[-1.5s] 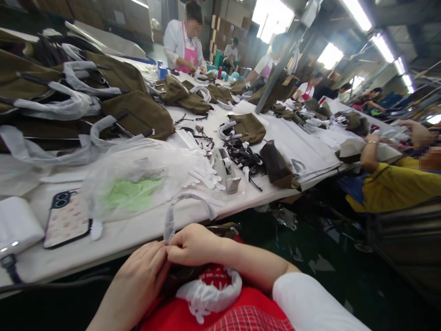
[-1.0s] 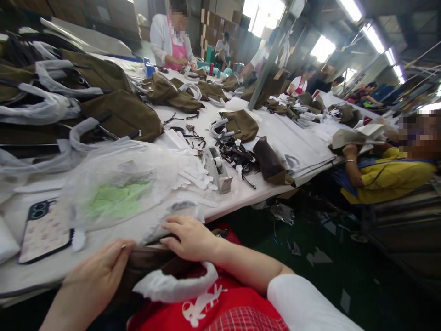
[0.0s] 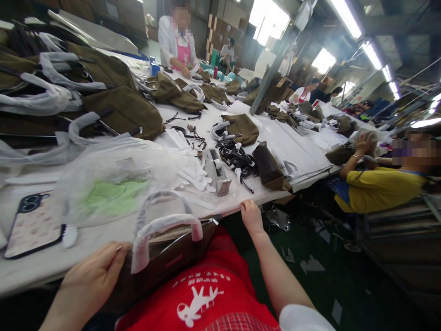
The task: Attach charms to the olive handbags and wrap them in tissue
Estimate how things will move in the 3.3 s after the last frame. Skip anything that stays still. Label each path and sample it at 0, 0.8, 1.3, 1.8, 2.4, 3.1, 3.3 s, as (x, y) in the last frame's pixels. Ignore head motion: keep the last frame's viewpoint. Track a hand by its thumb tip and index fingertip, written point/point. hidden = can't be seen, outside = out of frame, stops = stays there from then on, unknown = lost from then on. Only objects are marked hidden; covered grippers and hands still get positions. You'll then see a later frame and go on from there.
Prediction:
olive handbag with wrapped handles: (167, 260) (167, 260) (169, 262) (156, 269) (137, 282) (126, 289) (126, 288)
thin pale string: hidden (252, 208) (201, 199) (162, 205) (116, 257) (110, 274) (112, 270)
left hand: (124, 248)/(129, 252) (123, 253)/(130, 251) (130, 259)/(139, 252) (112, 272)/(128, 265) (107, 271)/(119, 261) (99, 267)/(119, 266) (97, 272)/(119, 266)
right hand: (243, 205)/(240, 206) (256, 201)/(253, 203) (203, 204)/(204, 207) (165, 208)/(161, 207) (124, 255)/(126, 258) (120, 271)/(121, 279) (121, 271)/(122, 279)

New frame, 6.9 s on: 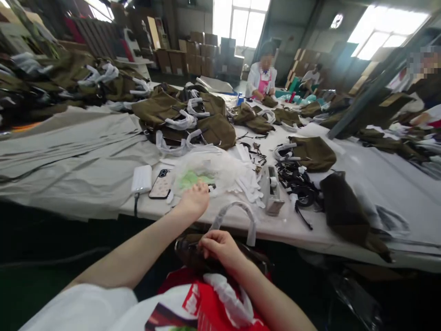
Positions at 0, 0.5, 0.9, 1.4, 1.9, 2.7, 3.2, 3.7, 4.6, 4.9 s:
olive handbag with wrapped handles: (215, 259) (205, 257) (207, 264) (205, 260) (202, 255) (201, 250) (202, 254) (203, 256) (194, 252) (195, 253)
coiled black strap: (210, 188) (212, 206) stops
thin pale string: hidden (191, 225) (194, 239) (189, 231) (186, 233) (190, 227) (192, 229) hidden hidden hidden
left hand: (206, 193)/(208, 188) (184, 220)/(187, 222) (193, 237)/(195, 231) (189, 224)/(187, 230) (177, 233)/(186, 224) (184, 216)/(189, 207) (191, 228)/(192, 236) (189, 232)/(191, 239) (181, 227)/(183, 234) (182, 229)/(183, 237)
right hand: (201, 239)/(200, 246) (193, 235)/(194, 244) (185, 244)/(188, 253) (190, 240)/(191, 249) (189, 243)/(192, 251) (194, 232)/(198, 227) (196, 234)/(189, 232) (194, 237)/(186, 232) (183, 235)/(188, 231) (184, 233)/(187, 234)

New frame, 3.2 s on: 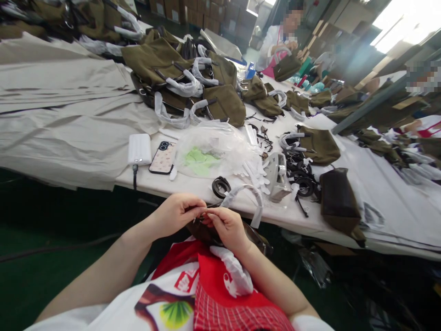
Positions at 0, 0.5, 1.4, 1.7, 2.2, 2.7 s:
left hand: (206, 210)/(206, 217) (203, 214)/(204, 220) (195, 208)/(195, 215) (195, 210)/(195, 218) (195, 214)/(195, 222) (195, 218)/(190, 228)
right hand: (210, 216)/(202, 213) (207, 218)/(198, 212) (198, 217)/(200, 212) (198, 215)/(199, 215) (197, 219)/(195, 218) (196, 222)/(192, 223)

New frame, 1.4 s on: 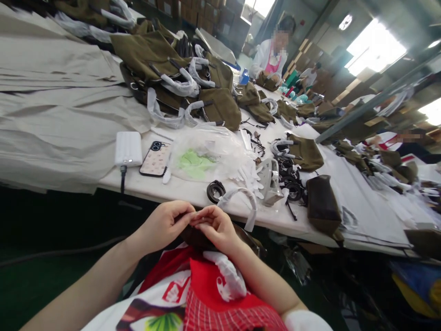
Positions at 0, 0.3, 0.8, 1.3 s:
left hand: (195, 214)/(195, 222) (195, 216)/(195, 225) (195, 221)/(194, 230) (194, 225)/(189, 236)
right hand: (198, 224)/(200, 218) (198, 221)/(198, 221) (197, 226)/(194, 224) (194, 229)/(190, 229)

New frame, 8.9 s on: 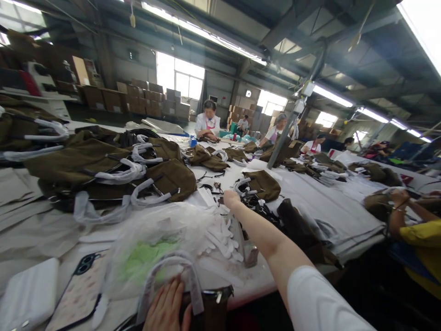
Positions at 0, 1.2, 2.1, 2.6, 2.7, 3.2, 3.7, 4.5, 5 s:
olive handbag with wrapped handles: (186, 311) outside outside outside outside outside outside outside outside
left hand: (186, 305)/(186, 283) outside outside (217, 312)/(205, 295) (216, 308)/(207, 294) (214, 292)/(203, 293) (209, 284)/(200, 298) (199, 291)/(191, 294) (204, 296)/(198, 312)

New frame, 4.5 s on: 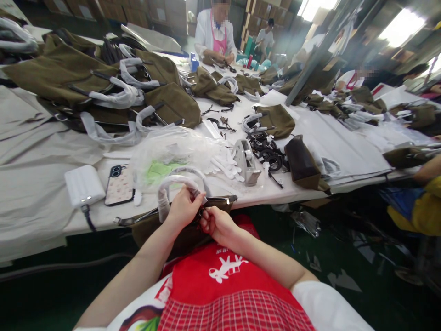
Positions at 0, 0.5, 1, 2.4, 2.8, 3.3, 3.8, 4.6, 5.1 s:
left hand: (204, 193)/(198, 194) (208, 195)/(203, 204) (202, 201)/(195, 204) (200, 205)/(197, 203) (201, 209)/(197, 209) (193, 213)/(186, 209) (234, 197)/(232, 184) (235, 197)/(232, 182) (245, 211)/(246, 190)
right hand: (205, 208)/(207, 217) (205, 213)/(209, 218) (210, 210)/(212, 214) (206, 218)/(206, 211) (206, 217)/(205, 214) (247, 190)/(245, 192) (263, 193)/(260, 186) (268, 189)/(265, 190) (278, 201)/(275, 205)

